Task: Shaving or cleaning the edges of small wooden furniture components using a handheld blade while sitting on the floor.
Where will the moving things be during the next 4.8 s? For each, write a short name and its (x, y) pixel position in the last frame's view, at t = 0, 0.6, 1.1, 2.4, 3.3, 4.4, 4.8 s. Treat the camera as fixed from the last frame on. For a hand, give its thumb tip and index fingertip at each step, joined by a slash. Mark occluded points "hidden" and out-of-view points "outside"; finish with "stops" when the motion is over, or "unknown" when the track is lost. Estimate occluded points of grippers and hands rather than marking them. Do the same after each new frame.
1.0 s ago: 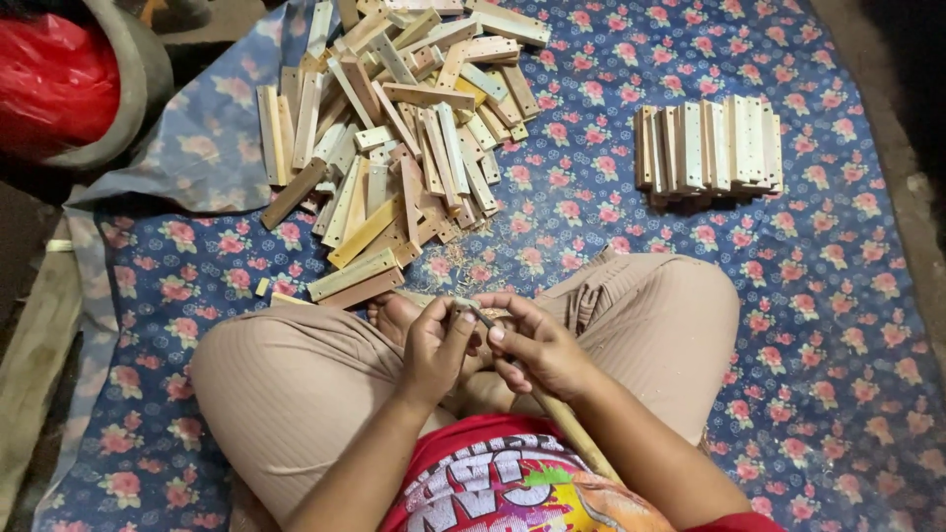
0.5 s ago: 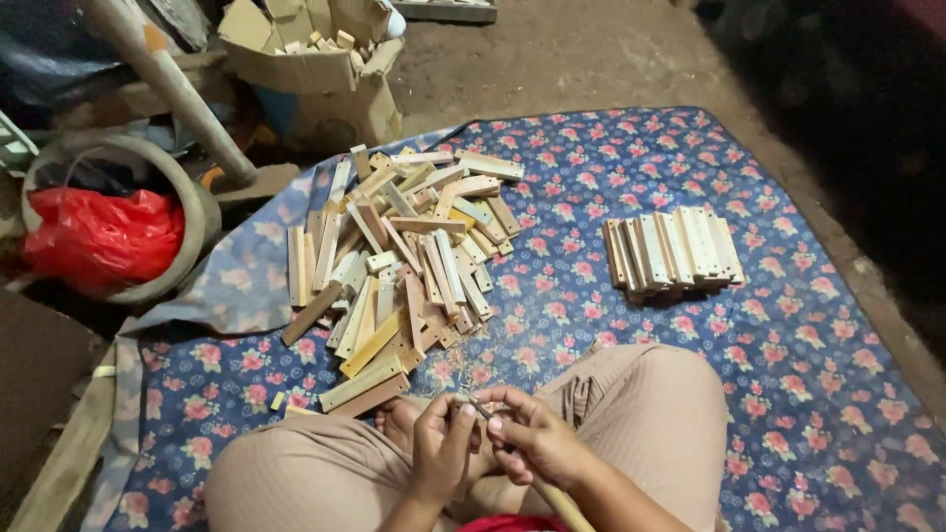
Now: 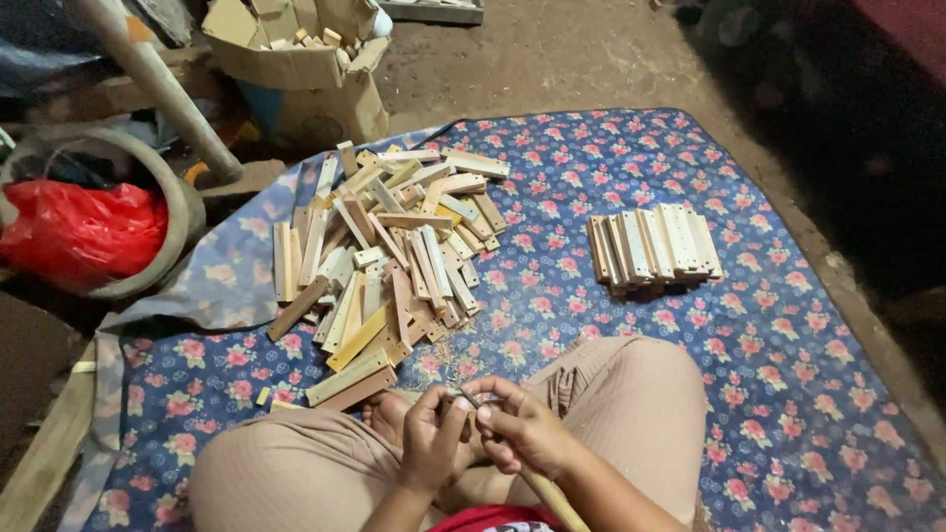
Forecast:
pale wooden slat with drilled holes: (463, 417) (435, 397) (460, 458) (467, 409) (454, 402) (466, 421) (468, 435)
carving knife with long wooden handle: (541, 485) (548, 471) (562, 474) (579, 465) (543, 477) (549, 482) (555, 467)
left hand: (462, 406)/(462, 413) (377, 361)/(402, 382) (477, 418)/(488, 402) (471, 392)/(487, 397) (462, 393)/(463, 408) (465, 396)/(464, 389) (453, 390)/(461, 385)
right hand: (482, 413)/(470, 390) (481, 403)/(471, 393) (479, 386)/(477, 358) (525, 374)/(511, 348) (485, 409)/(467, 381) (486, 405)/(471, 374) (498, 386)/(482, 367)

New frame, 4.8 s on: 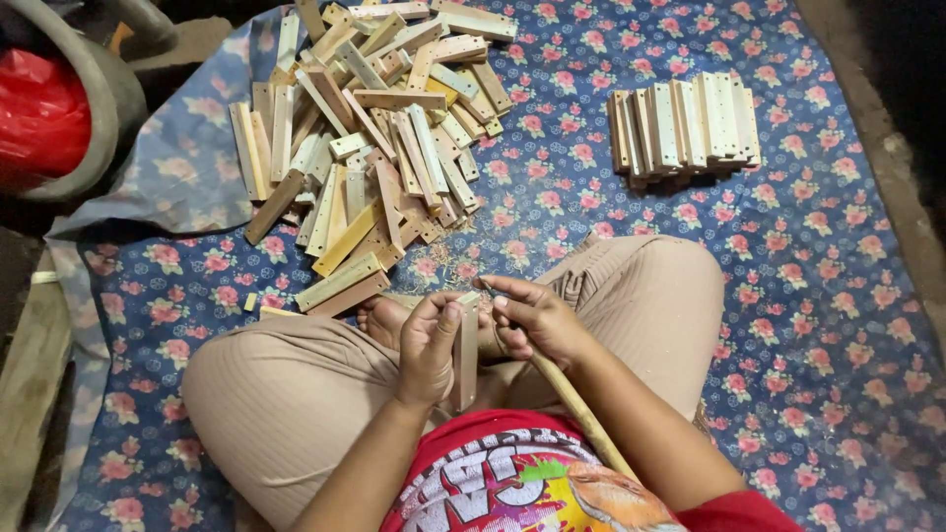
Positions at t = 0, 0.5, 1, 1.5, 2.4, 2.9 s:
pale wooden slat with drilled holes: (467, 352) (456, 360) (451, 356) (413, 322) (437, 337) (458, 343)
carving knife with long wooden handle: (559, 384) (547, 392) (544, 393) (554, 407) (577, 390) (561, 391)
left hand: (451, 306)/(460, 300) (456, 301)/(462, 310) (453, 305)/(465, 309) (360, 272)/(375, 277) (422, 290)/(411, 280) (447, 313)/(443, 288)
right hand: (500, 302)/(483, 280) (486, 316)/(468, 291) (488, 322)/(472, 293) (467, 356)/(466, 294) (507, 316)/(499, 283) (490, 338)/(472, 299)

